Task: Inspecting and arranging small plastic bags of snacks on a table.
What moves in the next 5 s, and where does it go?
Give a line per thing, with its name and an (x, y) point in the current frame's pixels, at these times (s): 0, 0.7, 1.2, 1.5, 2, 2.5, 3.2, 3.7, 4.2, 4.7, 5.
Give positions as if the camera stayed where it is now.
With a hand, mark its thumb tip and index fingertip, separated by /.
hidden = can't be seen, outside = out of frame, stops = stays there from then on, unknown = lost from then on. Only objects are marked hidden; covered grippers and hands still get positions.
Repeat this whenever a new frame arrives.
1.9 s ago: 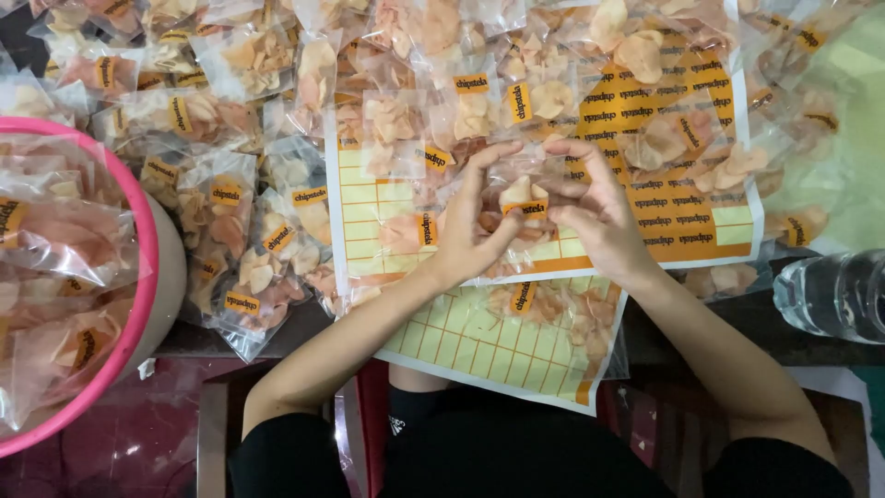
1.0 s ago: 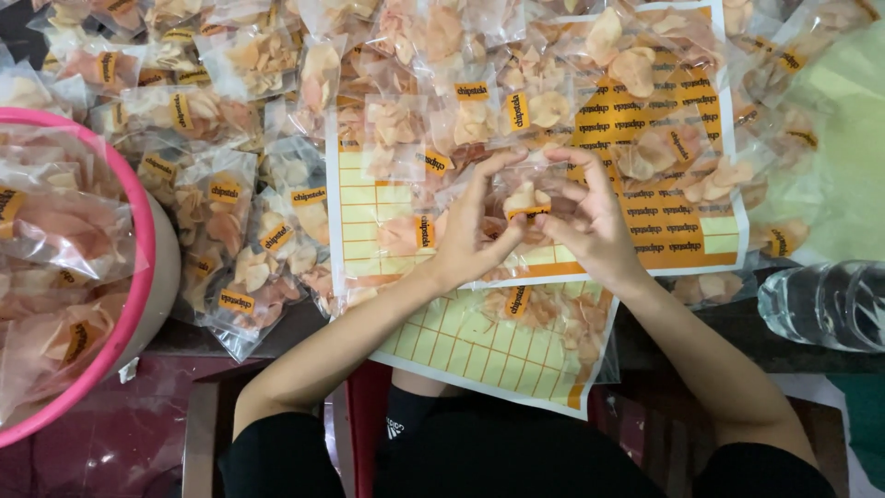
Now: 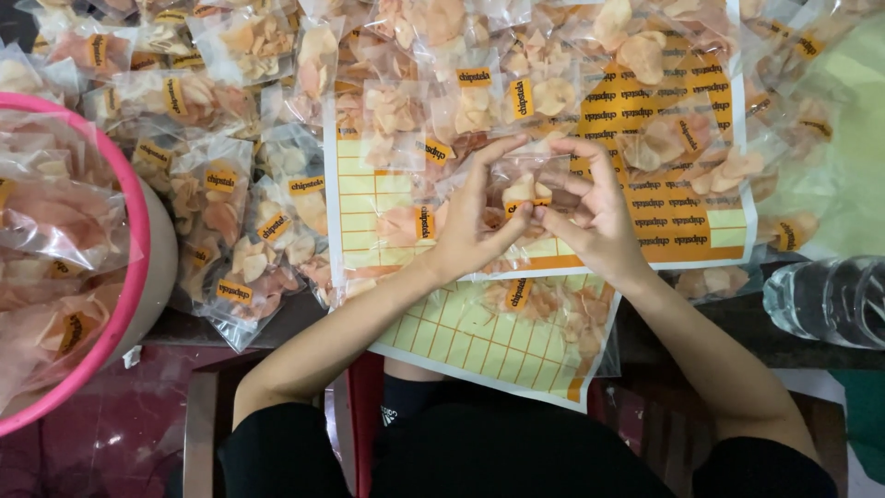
left hand: (529, 206)/(523, 137) (527, 203)/(524, 136) (527, 204)/(530, 144) (527, 202)/(526, 137) (517, 202)/(520, 139) (522, 203)/(526, 139) (520, 207)/(520, 134) (530, 215)/(527, 129) (535, 214)/(527, 125) (528, 216)/(520, 116) (533, 220)/(523, 114)
right hand: (539, 210)/(555, 145) (543, 199)/(559, 134) (542, 201)/(562, 138) (552, 195)/(559, 141) (554, 198)/(558, 143) (549, 199)/(559, 143) (545, 211)/(556, 143) (546, 215)/(548, 150) (544, 220)/(550, 148) (561, 216)/(554, 147) (553, 216)/(544, 150)

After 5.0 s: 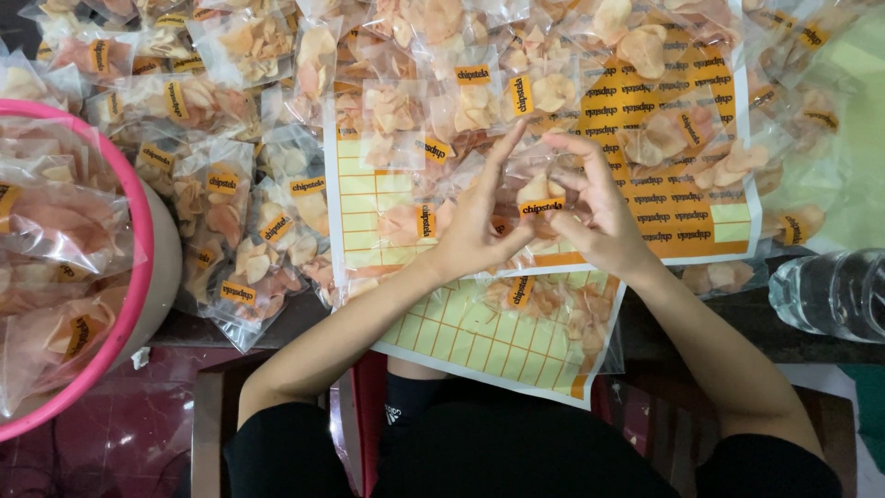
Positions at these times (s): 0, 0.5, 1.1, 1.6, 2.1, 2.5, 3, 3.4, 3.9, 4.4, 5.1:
left hand: (534, 218)/(522, 111) (541, 216)/(521, 110) (534, 218)/(520, 109) (533, 215)/(520, 108) (534, 212)/(520, 110) stops
right hand: (554, 213)/(544, 147) (556, 207)/(549, 134) (555, 215)/(547, 134) (559, 207)/(551, 123) (556, 209)/(550, 136) (563, 205)/(551, 128) (560, 202)/(551, 136) (556, 199)/(553, 127) (554, 205)/(546, 140) (554, 210)/(553, 134) (550, 216)/(556, 121)

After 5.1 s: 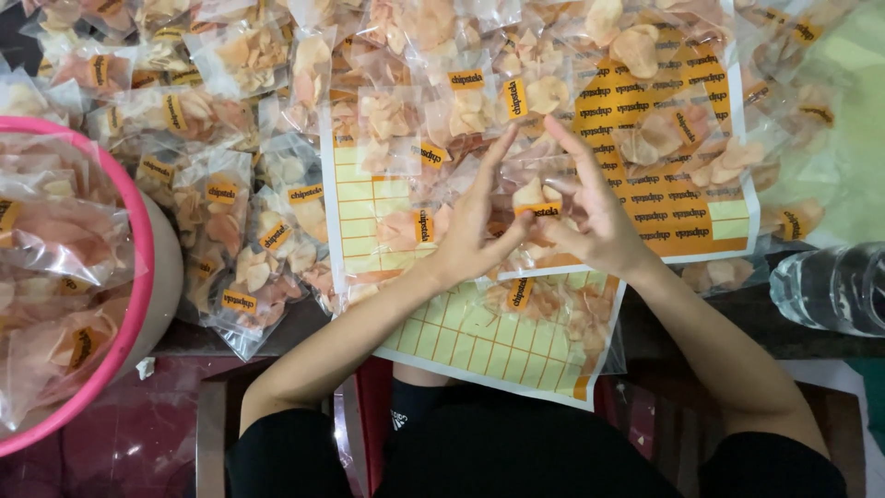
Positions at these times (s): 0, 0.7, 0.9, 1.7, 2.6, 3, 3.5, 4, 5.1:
labeled clear bag of chips: (536, 199) (538, 201) (537, 201) (541, 199) (540, 199) (532, 194) (521, 181) (572, 106) hidden
left hand: (532, 208)/(509, 116) (528, 215)/(516, 118) (533, 218)/(517, 116) (533, 217)/(517, 114) (532, 204)/(519, 117) (525, 202)/(508, 113) (521, 192)/(473, 99) (498, 171)/(448, 100) (533, 216)/(534, 132)
right hand: (546, 218)/(549, 124) (555, 217)/(552, 120) (560, 214)/(557, 117) (560, 214)/(561, 112) (552, 204)/(559, 116) (545, 201)/(569, 102) (545, 205)/(577, 104) (579, 165)/(604, 96) (558, 166)/(536, 125)

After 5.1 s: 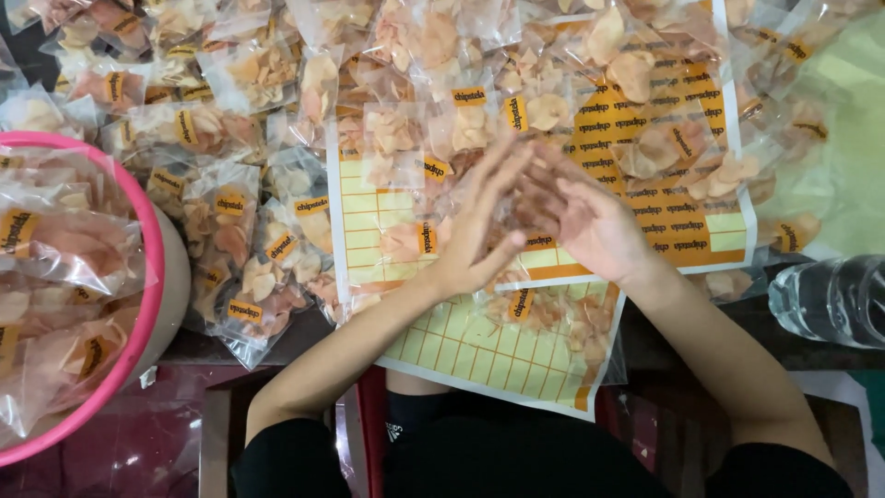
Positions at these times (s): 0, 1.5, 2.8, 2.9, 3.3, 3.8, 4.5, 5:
labeled clear bag of chips: hidden (412, 309) (412, 309) (412, 309) (422, 302) (478, 207) (474, 156) (475, 145)
left hand: (531, 233)/(532, 153) (508, 193)/(531, 160) (444, 271)/(427, 305) (438, 266)/(420, 296) (410, 233)/(417, 249) (406, 181)/(422, 174) (492, 257)/(531, 244) (492, 207)/(513, 176)
right hand: (556, 183)/(534, 144) (519, 234)/(498, 240) (464, 298)/(456, 288) (449, 317)/(421, 314) (450, 345)/(400, 341) (524, 230)/(519, 236) (566, 191)/(553, 186) (576, 192)/(562, 185)

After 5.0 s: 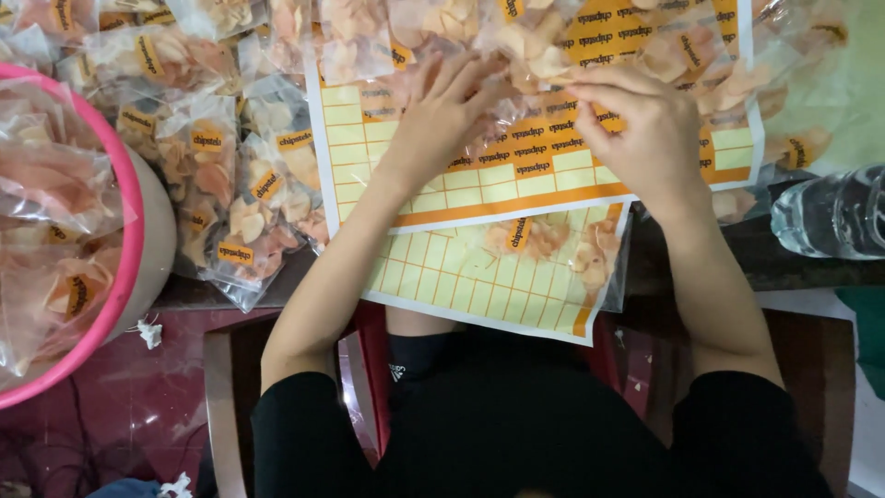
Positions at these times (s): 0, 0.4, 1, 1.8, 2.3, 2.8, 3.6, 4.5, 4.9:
left hand: (491, 125)/(514, 86) (484, 120)/(480, 100) (517, 161)/(520, 143) (520, 193)/(534, 121) (514, 194)/(517, 136) (516, 200)/(515, 136) (528, 178)/(497, 153) (523, 216)/(528, 125) (526, 194)/(521, 134)
right hand: (584, 94)/(568, 87) (536, 167)/(525, 155) (561, 174)/(562, 156) (531, 179)/(518, 156) (527, 173)/(518, 150) (536, 191)/(523, 149) (533, 177)/(513, 150) (546, 221)/(518, 159) (554, 204)/(514, 167)

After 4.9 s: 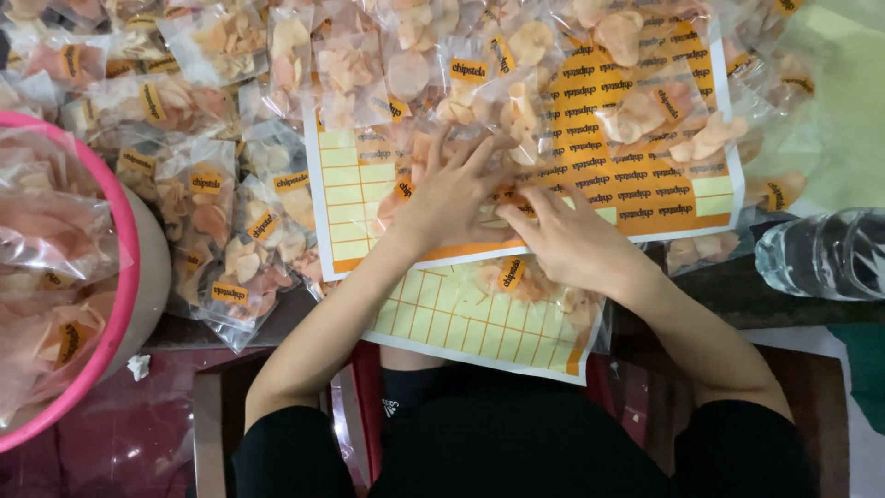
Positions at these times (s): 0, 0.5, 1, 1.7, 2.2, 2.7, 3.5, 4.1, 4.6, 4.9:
unlabeled clear bag of chips: (524, 119) (524, 119) (524, 119) (524, 119) (524, 119) (511, 122) (516, 128) (515, 134) (532, 150) (534, 166)
orange chipstela sticker: hidden hidden (524, 185) (524, 186) (528, 179) (516, 162) (522, 185) (567, 165) (608, 78) (609, 60)
left hand: (516, 237)/(510, 180) (522, 221)/(515, 186) (520, 198)/(512, 185) (518, 193)/(505, 194) (512, 182)/(505, 182) (500, 159)/(483, 122) (516, 181)/(527, 146) (504, 165)/(519, 157) (532, 195)/(526, 169) (532, 207)/(535, 174)
right hand: (543, 246)/(504, 210) (550, 204)/(527, 195) (524, 181)/(536, 201) (539, 192)/(544, 222) (539, 171)/(564, 181) (526, 171)/(535, 124) (529, 170)/(533, 132) (587, 163)/(584, 162) (538, 162)/(610, 94) (540, 161)/(610, 81)

